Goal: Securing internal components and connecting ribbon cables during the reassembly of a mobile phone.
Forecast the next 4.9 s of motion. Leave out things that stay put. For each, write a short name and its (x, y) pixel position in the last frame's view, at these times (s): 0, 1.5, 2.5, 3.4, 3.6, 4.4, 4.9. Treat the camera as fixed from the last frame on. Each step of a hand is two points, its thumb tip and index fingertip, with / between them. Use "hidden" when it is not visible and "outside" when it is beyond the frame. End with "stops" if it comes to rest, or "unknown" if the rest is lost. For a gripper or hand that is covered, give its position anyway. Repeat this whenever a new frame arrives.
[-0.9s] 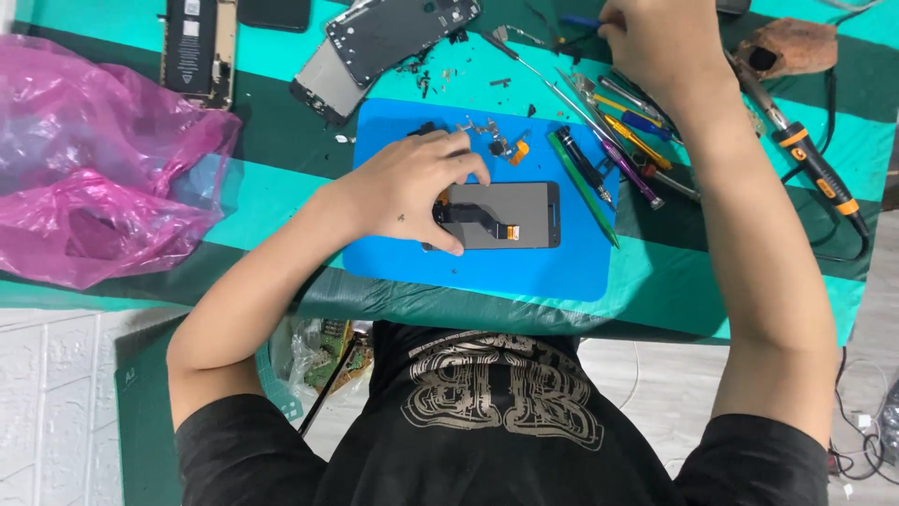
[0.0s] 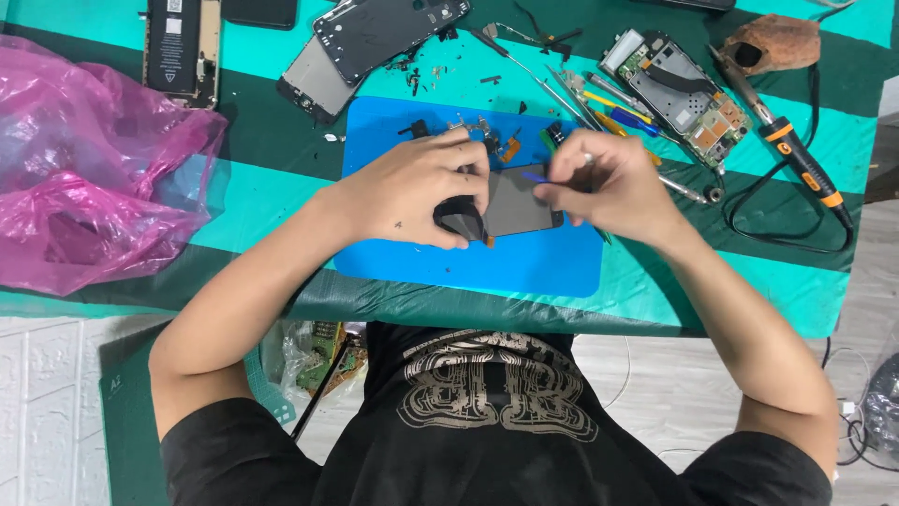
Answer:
blue plastic pry tool: (545, 180) (504, 225) (508, 224) (519, 224) (516, 224) (529, 227) (516, 232)
left hand: (464, 246)/(471, 210) (439, 257)/(428, 211) (434, 268)/(428, 211) stops
right hand: (539, 198)/(552, 185) (486, 210)/(496, 225) (482, 220)/(500, 221) (495, 217)/(511, 218) (491, 221)/(509, 219) (510, 222)/(524, 226) (497, 236)/(498, 239)

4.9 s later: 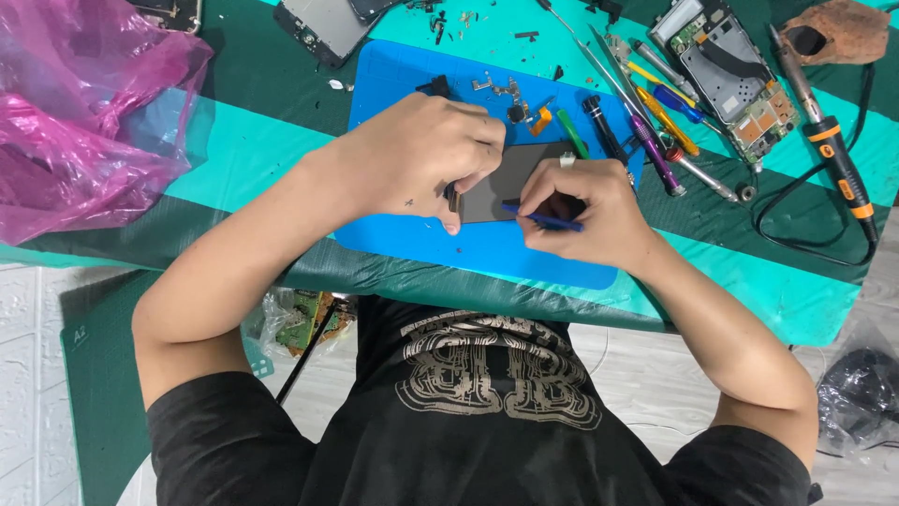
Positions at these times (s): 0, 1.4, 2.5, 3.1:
blue plastic pry tool: (542, 218) (542, 171) (551, 217) (557, 208)
right hand: (520, 219)/(523, 223) (522, 180)/(526, 182) (532, 217)/(541, 214) (528, 205)/(537, 206)

